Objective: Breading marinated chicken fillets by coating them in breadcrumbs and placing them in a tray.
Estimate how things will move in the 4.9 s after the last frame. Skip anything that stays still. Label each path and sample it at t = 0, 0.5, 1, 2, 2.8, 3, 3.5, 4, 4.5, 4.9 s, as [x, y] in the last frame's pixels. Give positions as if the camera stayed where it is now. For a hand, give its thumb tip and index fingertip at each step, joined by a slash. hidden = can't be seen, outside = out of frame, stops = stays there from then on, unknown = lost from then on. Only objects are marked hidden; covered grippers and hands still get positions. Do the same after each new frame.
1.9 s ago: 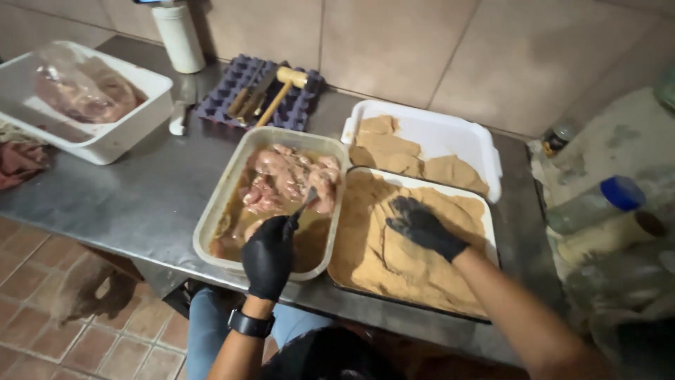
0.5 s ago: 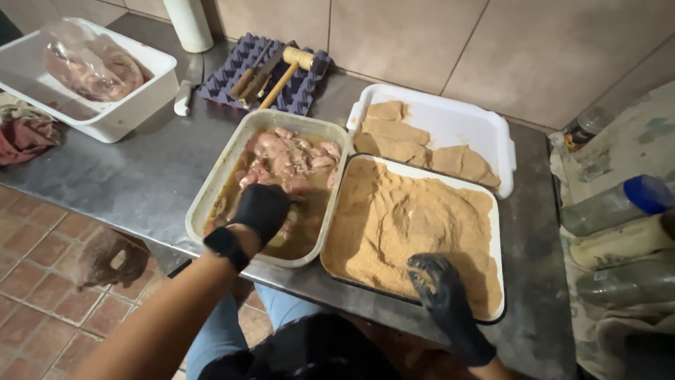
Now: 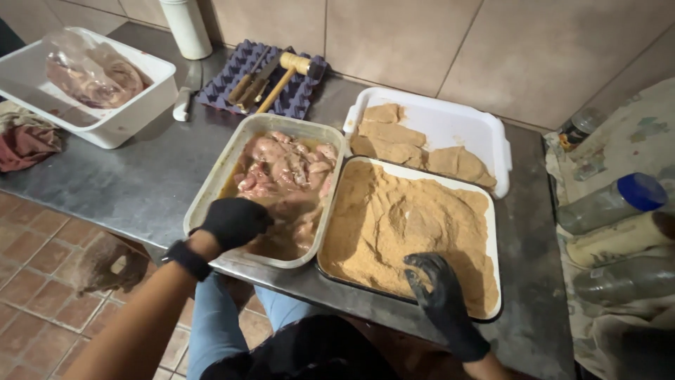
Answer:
breaded chicken fillet: [420, 225] [420, 225] hidden hidden [412, 227] [424, 230] [450, 191] [401, 107] [400, 138] [394, 134]
large marinated chicken fillet: hidden [298, 177] [298, 177] [298, 177] [298, 177] [298, 177] [298, 177] [298, 177] [298, 177] [293, 163]
left hand: [263, 224]/[262, 231] [269, 198]/[258, 196] [269, 202]/[261, 203] [270, 203]/[265, 206] [267, 203]/[261, 207] [269, 202]/[261, 207] [264, 202]/[261, 213] [261, 202]/[261, 202] [261, 198]/[258, 197] [259, 188]/[263, 192]
right hand: [407, 272]/[404, 261] [337, 256]/[335, 216] [412, 211]/[412, 191] [380, 233]/[395, 207] [402, 227]/[415, 209] [425, 221]/[436, 205] [455, 175]/[483, 175] [406, 92]/[415, 94] [415, 137]/[418, 134] [357, 208]/[357, 183]

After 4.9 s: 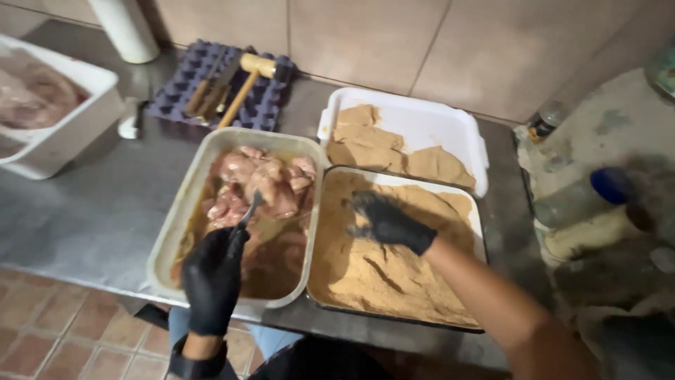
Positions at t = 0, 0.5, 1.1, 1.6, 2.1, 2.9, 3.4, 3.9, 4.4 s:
metal fork: [250, 211] [260, 187] [264, 180] [366, 199] [336, 272] [334, 264] [332, 259] [328, 241] [326, 239]
large marinated chicken fillet: [274, 194] [287, 180] [288, 174] [398, 197] [360, 253] [372, 238] [385, 239] [395, 239] [392, 249]
small marinated chicken piece: hidden [281, 154] [283, 154] [390, 186] [349, 264] [345, 257] [347, 244] [344, 225] [342, 224]
left hand: [239, 232]/[244, 234] [250, 205]/[240, 208] [256, 196]/[247, 199] [356, 215]/[343, 217] [320, 287]/[317, 290] [311, 294]/[311, 298] [316, 273]/[313, 284] [313, 253]/[312, 246] [311, 255]/[310, 248]
right hand: [346, 232]/[343, 203] [351, 292]/[351, 249] [353, 295]/[353, 248] [409, 253]/[417, 227] [393, 222]/[401, 206] [432, 196]/[444, 172] [402, 262]/[399, 250] [424, 266]/[435, 233] [392, 227]/[400, 202]

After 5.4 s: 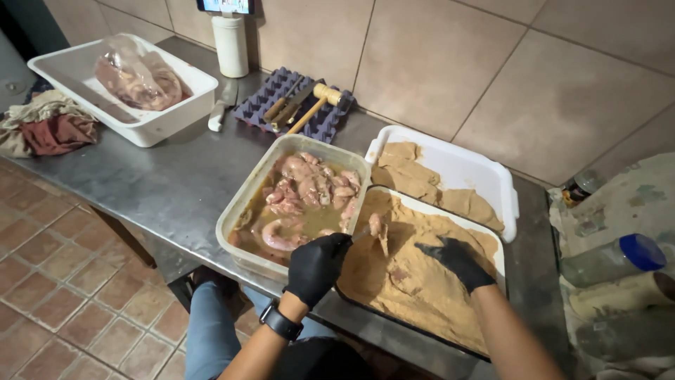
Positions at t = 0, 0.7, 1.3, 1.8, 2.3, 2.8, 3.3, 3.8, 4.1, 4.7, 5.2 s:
large marinated chicken fillet: [417, 269] [420, 264] [425, 258] [428, 265] [429, 263] [436, 252] [434, 253] [428, 254] [428, 254] [427, 269] [426, 266]
left hand: [349, 244]/[348, 239] [349, 246]/[349, 240] [348, 257]/[352, 240] [339, 260]/[353, 240] [338, 262]/[351, 243] [342, 264]/[351, 243] [346, 265]/[351, 244] [345, 264]/[352, 243] [347, 256]/[352, 243] [349, 254]/[353, 241] [353, 247]/[353, 240]
right hand: [419, 252]/[434, 239] [436, 255]/[433, 241] [441, 261]/[443, 245] [409, 248]/[426, 225] [410, 254]/[425, 238] [448, 241]/[459, 218] [422, 265]/[424, 255] [432, 271]/[456, 248] [445, 288]/[458, 255] [420, 241]/[438, 222] [394, 258]/[412, 228]

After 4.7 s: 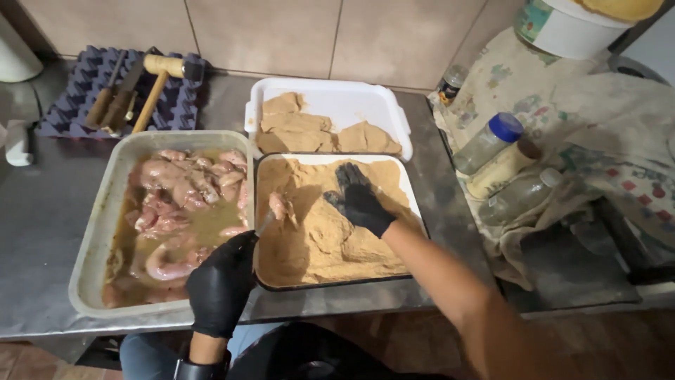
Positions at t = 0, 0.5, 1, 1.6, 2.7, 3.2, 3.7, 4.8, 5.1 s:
large marinated chicken fillet: [343, 216] [341, 213] [340, 210] [340, 205] [344, 202] hidden hidden [344, 206] [343, 207]
right hand: [327, 192]/[339, 165] [307, 221]/[314, 183] [325, 202]/[326, 175] [341, 191]/[344, 171] [369, 226]/[379, 207] [347, 165]/[348, 159] [348, 160]/[341, 159] [328, 203]/[344, 175] [304, 238]/[325, 187]

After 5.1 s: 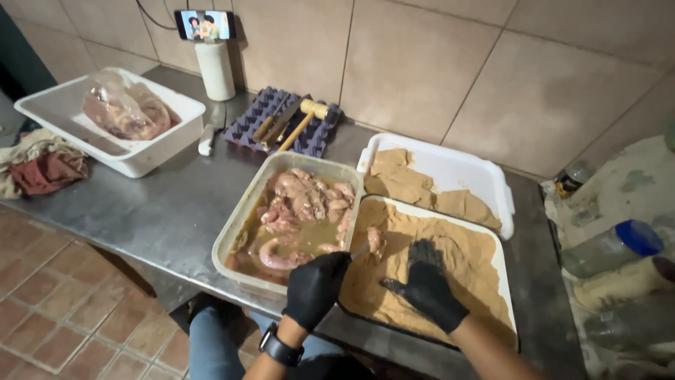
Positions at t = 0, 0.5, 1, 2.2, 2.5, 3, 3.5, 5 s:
large marinated chicken fillet: [425, 269] [424, 270] [443, 255] [421, 268] [423, 270] [427, 274] [425, 269] hidden
right hand: [383, 283]/[415, 244] [424, 249]/[440, 250] [452, 241]/[463, 219] [411, 256]/[417, 245] [390, 282]/[407, 245] [417, 262]/[426, 238] [438, 260]/[441, 241] [435, 247]/[433, 233]

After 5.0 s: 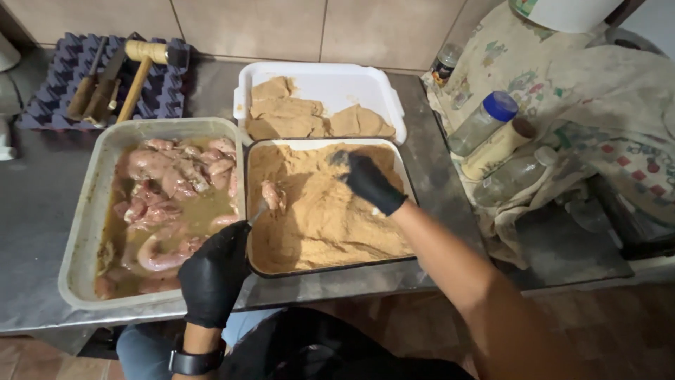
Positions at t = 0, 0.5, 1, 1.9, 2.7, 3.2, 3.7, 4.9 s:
right hand: [338, 176]/[333, 163] [342, 153]/[343, 152] [339, 152]/[350, 160] [294, 202]/[304, 214] [340, 173]/[327, 170] [348, 160]/[351, 158] [338, 167]/[330, 177] [349, 165]/[345, 166]

